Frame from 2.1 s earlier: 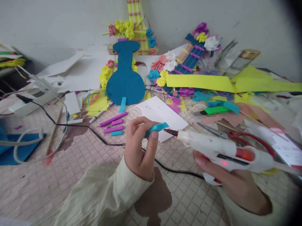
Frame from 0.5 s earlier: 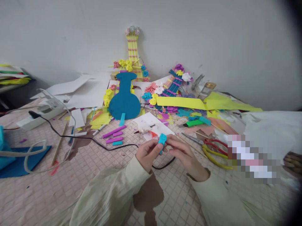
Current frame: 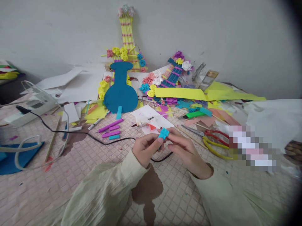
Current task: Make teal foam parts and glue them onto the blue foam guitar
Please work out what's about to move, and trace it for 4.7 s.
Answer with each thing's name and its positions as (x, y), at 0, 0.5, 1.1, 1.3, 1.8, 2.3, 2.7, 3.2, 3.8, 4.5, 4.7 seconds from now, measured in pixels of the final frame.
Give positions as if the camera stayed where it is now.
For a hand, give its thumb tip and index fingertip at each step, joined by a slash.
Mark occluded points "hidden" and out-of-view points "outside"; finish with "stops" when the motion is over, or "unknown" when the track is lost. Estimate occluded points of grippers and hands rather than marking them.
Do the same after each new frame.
small teal foam strip: (164, 134) (162, 137) (161, 142) (162, 139) (161, 137) (161, 139) (161, 139) (161, 136) (163, 139) (164, 144) (163, 144)
left hand: (165, 139)/(166, 143) (165, 139)/(165, 146) (165, 142)/(164, 148) (164, 141)/(164, 147) (164, 139)/(163, 146) (162, 141)/(161, 150) (163, 141)/(160, 150) (163, 138)/(163, 141) (166, 141)/(168, 142) (166, 141)/(164, 145) (165, 139)/(164, 144)
right hand: (168, 145)/(160, 145) (171, 144)/(157, 141) (172, 144)/(156, 138) (170, 142)/(156, 141) (169, 145)/(157, 140) (170, 145)/(156, 138) (170, 145)/(156, 138) (170, 144)/(162, 130) (166, 137)/(162, 139) stops

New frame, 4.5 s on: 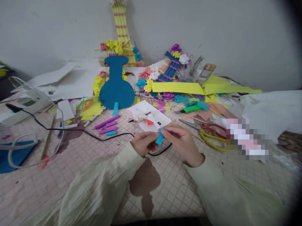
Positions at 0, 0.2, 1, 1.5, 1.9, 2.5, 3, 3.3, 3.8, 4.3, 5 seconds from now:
small teal foam strip: (160, 137) (159, 138) (159, 135) (155, 128) (152, 124) (133, 114) (126, 113) (122, 112) (129, 116) (135, 118) (138, 119)
scissors with yellow and red handles: (201, 129) (201, 129) (201, 129) (200, 128) (197, 123) (187, 107) (161, 124) (159, 132) (157, 136) stops
left hand: (162, 134)/(161, 139) (162, 133)/(161, 138) (165, 140)/(159, 129) (155, 131)/(155, 124) (151, 127)/(151, 121) (132, 117)/(129, 110) (130, 119)/(125, 110) (124, 118)/(120, 109) (132, 123)/(125, 112) (138, 124)/(131, 112) (141, 127)/(134, 116)
right hand: (162, 132)/(160, 135) (163, 132)/(160, 134) (163, 130)/(160, 132) (205, 130)/(205, 126) unknown

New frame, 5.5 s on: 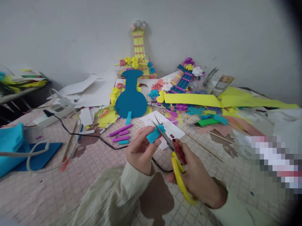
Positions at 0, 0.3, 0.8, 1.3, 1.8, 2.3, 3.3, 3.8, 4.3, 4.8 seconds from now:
small teal foam strip: (155, 134) (155, 134) (154, 134) (154, 133) (154, 133) (153, 133) (155, 131) (146, 127) (133, 121) (141, 124)
scissors with yellow and red handles: (173, 151) (173, 151) (174, 151) (174, 151) (174, 151) (174, 151) (185, 148) (190, 147) (236, 152) (248, 165)
left hand: (158, 143)/(153, 130) (158, 142)/(152, 130) (157, 141)/(151, 130) (156, 141)/(150, 130) (155, 140)/(150, 128) (155, 140)/(149, 129) (158, 134)/(153, 125) (150, 130)/(142, 125) (137, 124)/(128, 122) (143, 126)/(137, 123)
right hand: (165, 174)/(171, 144) (166, 170)/(171, 146) (168, 169)/(171, 146) (172, 167)/(170, 147) (175, 165)/(171, 153) (173, 164)/(171, 153) unknown

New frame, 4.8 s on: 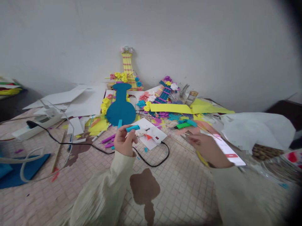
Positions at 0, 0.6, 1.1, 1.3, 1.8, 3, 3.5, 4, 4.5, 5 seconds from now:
small teal foam strip: (133, 128) (138, 131) (141, 133) (143, 135) (148, 138) (148, 138) (149, 138) (151, 139) (156, 141) (161, 149)
left hand: (134, 130)/(129, 128) (139, 132)/(135, 131) (142, 134)/(138, 133) (145, 136)/(141, 134) (149, 139)/(146, 137) (150, 137)/(147, 136) (154, 140)/(132, 130) (153, 140)/(149, 137) (158, 145)/(153, 142) (163, 153)/(160, 148)
right hand: (188, 140)/(185, 140) (148, 148)/(147, 149) (148, 151)/(147, 155) (150, 145)/(151, 147) (147, 115)/(147, 118) unknown

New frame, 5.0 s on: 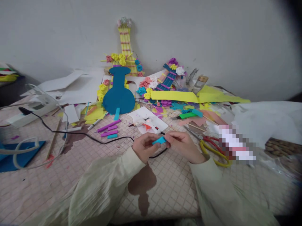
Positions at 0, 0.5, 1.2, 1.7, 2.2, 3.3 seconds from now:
small teal foam strip: (159, 141) (159, 141) (159, 144) (158, 144) (155, 132) (143, 127)
white hot glue gun: (144, 124) (144, 124) (144, 124) (144, 124) (144, 123) (177, 117)
left hand: (161, 145)/(159, 140) (161, 145)/(160, 139) (159, 148)/(163, 141) (158, 147)/(161, 142) (157, 138)/(154, 133) (145, 126)/(149, 131)
right hand: (165, 137)/(165, 144) (165, 140)/(162, 138) (166, 143)/(162, 143) (165, 144)/(164, 145) (152, 126)/(155, 127) (175, 128)/(174, 127)

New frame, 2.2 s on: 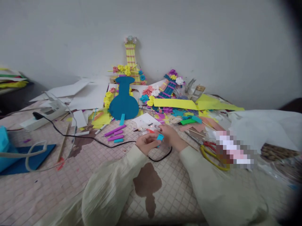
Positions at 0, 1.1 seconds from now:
small teal foam strip: (160, 137) (150, 132)
white hot glue gun: (149, 129) (183, 125)
left hand: (163, 142)/(159, 138) (152, 131)/(155, 136)
right hand: (156, 131)/(158, 132) (178, 133)/(177, 132)

